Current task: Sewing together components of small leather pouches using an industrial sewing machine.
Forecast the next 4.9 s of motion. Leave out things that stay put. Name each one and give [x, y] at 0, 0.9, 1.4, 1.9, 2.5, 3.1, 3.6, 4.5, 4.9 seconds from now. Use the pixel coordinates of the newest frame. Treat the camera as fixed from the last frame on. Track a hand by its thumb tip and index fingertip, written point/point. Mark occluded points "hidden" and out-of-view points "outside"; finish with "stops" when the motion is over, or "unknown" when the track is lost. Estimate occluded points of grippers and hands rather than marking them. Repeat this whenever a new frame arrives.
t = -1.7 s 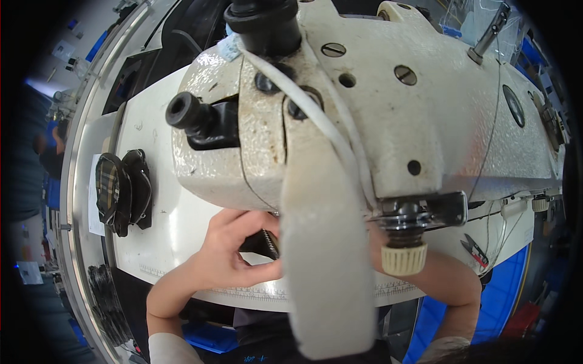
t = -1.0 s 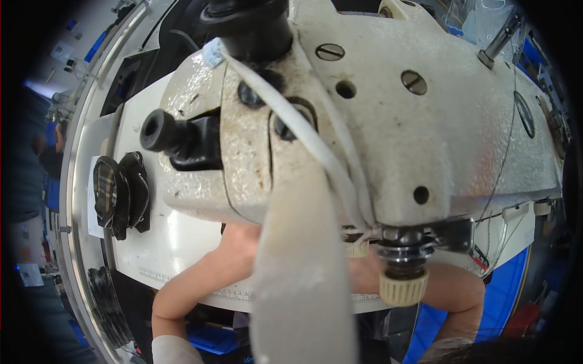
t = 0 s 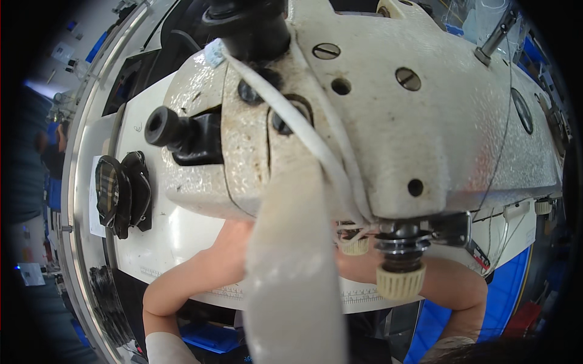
dark zippered pouch: hidden hidden hidden hidden hidden [270, 232] [291, 250] [272, 216] [235, 218]
left hand: [280, 250]/[292, 225] [290, 237]/[290, 223] [288, 218]/[282, 206] [298, 212]/[286, 204] [298, 226]/[291, 216] [241, 208]/[250, 193] [286, 236]/[294, 221] [244, 157]/[226, 130] [213, 185]/[208, 158]
right hand: [334, 260]/[339, 251] [336, 267]/[338, 255] [330, 233]/[333, 233] [326, 232]/[321, 224] [340, 230]/[343, 228] [320, 253]/[313, 227] [330, 254]/[319, 241] [315, 271]/[341, 273] [302, 278]/[320, 262]

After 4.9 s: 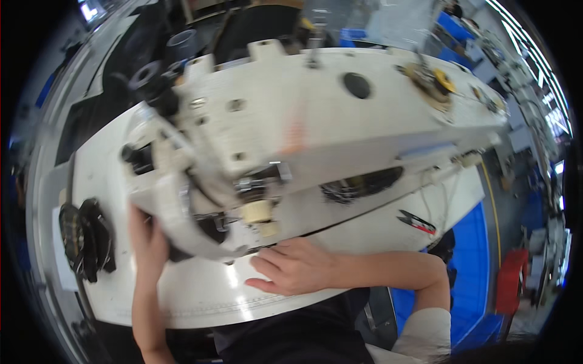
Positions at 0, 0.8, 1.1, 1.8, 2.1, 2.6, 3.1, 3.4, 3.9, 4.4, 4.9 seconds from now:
dark zippered pouch with plaid lining: [73, 235] [73, 235] [73, 235] [32, 246] [229, 342] [258, 336] [264, 331] [221, 295] [204, 263] [206, 267] [200, 267]
plaid-lined fabric panel: [363, 183] [363, 183] [363, 183] [363, 183] [363, 183] [363, 183] [363, 183] [363, 183] [363, 183] [363, 183] [348, 179]
left hand: [161, 220]/[152, 196] [186, 285]/[181, 268] [78, 260]/[78, 258] [36, 270]/[40, 269] [202, 322]/[209, 323] [248, 326]/[255, 325] [224, 329]/[231, 324] [174, 289]/[180, 281] [235, 294]/[236, 282] [236, 298]/[240, 276] [224, 295]/[229, 272]
right hand: [254, 284]/[264, 266] [464, 263]/[467, 259] [330, 277]/[325, 271] [271, 302]/[258, 292] [238, 340]/[218, 305] [275, 325]/[276, 322] [272, 309]/[264, 300] [255, 299]/[243, 281] [232, 241]/[234, 245] [358, 192]/[350, 180] [365, 189]/[362, 178]

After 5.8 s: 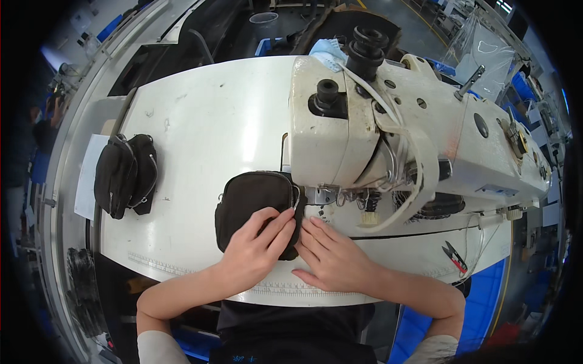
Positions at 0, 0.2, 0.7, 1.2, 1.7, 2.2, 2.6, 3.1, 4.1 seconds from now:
dark zippered pouch with plaid lining: [258, 211] [259, 213] [254, 226] [255, 227] [255, 226] [255, 225] [257, 223] [263, 213] [279, 207]
plaid-lined fabric panel: [291, 251] [290, 252] [292, 256] [293, 256] [293, 256] [295, 255] [295, 254] [310, 236] hidden
left hand: [270, 249]/[285, 220] [271, 253]/[294, 222] [272, 258]/[293, 228] [273, 259]/[295, 228] [275, 254]/[296, 226] [277, 250]/[296, 221] [281, 250]/[297, 221] [296, 228]/[308, 214] [290, 216]/[296, 199]
right hand: [300, 275]/[300, 243] [302, 276]/[302, 249] [307, 278]/[306, 257] [309, 278]/[307, 255] [309, 278]/[309, 256] [309, 277]/[309, 256] [316, 280]/[316, 268] [326, 249]/[326, 229] [323, 224]/[318, 215]

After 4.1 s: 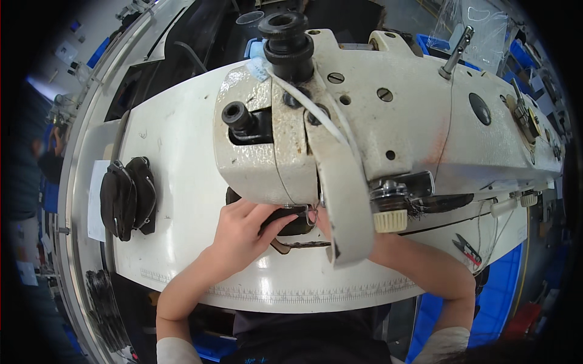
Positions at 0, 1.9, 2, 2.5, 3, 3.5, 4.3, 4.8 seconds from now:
dark zippered pouch with plaid lining: [271, 214] [270, 230] [272, 229] [275, 226] [271, 223] [263, 219] [248, 211] [252, 203]
left hand: [281, 223]/[283, 206] [285, 242]/[295, 234] [288, 243]/[296, 236] [287, 239]/[299, 230] [281, 243]/[297, 229] [277, 230]/[292, 216] [300, 230]/[306, 214] [305, 224]/[306, 205]
right hand: [321, 224]/[315, 217] [325, 248]/[329, 251] [324, 246]/[327, 244] [338, 258]/[334, 244] [340, 257]/[344, 252] [335, 228]/[332, 221] [340, 229]/[335, 216] [335, 228]/[341, 224]

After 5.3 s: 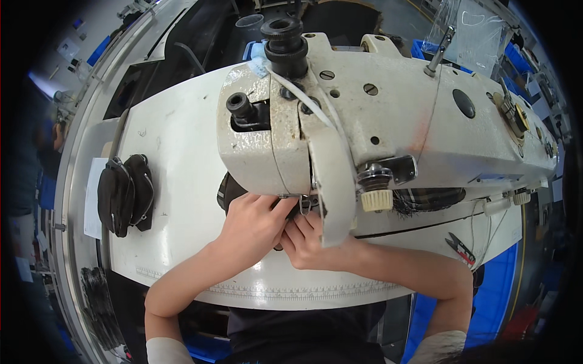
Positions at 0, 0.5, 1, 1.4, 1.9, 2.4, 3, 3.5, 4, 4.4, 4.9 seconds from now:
dark zippered pouch with plaid lining: [246, 196] [246, 225] [241, 226] [233, 221] [227, 211] [244, 216] [296, 237] [261, 226] [246, 222] [233, 218] [244, 220]
left hand: [275, 224]/[288, 200] [276, 248]/[290, 229] [279, 255]/[297, 239] [277, 239]/[277, 231] [270, 230]/[278, 213] [281, 223]/[287, 224] [278, 237]/[290, 230] [274, 240]/[289, 230] [271, 237]/[290, 222] [278, 227]/[291, 212] [291, 227]/[296, 216]
right hand: [301, 240]/[297, 228] [317, 260]/[312, 247] [318, 261]/[312, 247] [320, 244]/[317, 229] [311, 232]/[306, 209] [316, 238]/[306, 224] [315, 239]/[313, 229] [328, 259]/[329, 253] [327, 243]/[329, 240] [330, 229]/[336, 229] [335, 233]/[338, 229]

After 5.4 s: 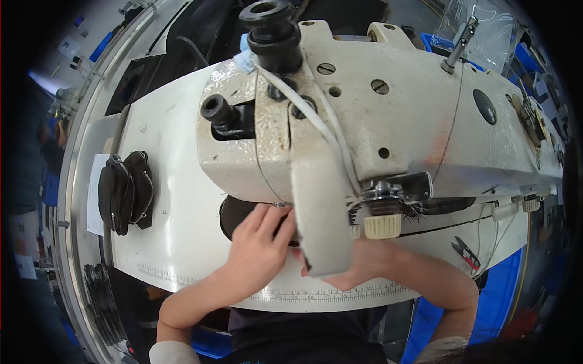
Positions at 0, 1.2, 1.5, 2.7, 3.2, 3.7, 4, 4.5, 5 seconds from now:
dark zippered pouch with plaid lining: [248, 216] [237, 233] [241, 228] [276, 220] [263, 216] hidden hidden hidden hidden
left hand: [285, 238]/[288, 222] [287, 257]/[302, 234] [279, 248]/[290, 231] [262, 216]/[274, 204] [278, 233]/[286, 215] [277, 241]/[277, 236] [279, 241]/[289, 224] [282, 232]/[291, 222] [287, 210]/[275, 206]
right hand: [317, 265]/[310, 252] [318, 271]/[314, 255] [320, 260]/[315, 244] [310, 235]/[302, 221] [320, 236]/[310, 227] [328, 257]/[330, 250] [328, 258]/[332, 252] [331, 257]/[331, 252] [322, 234]/[331, 235]

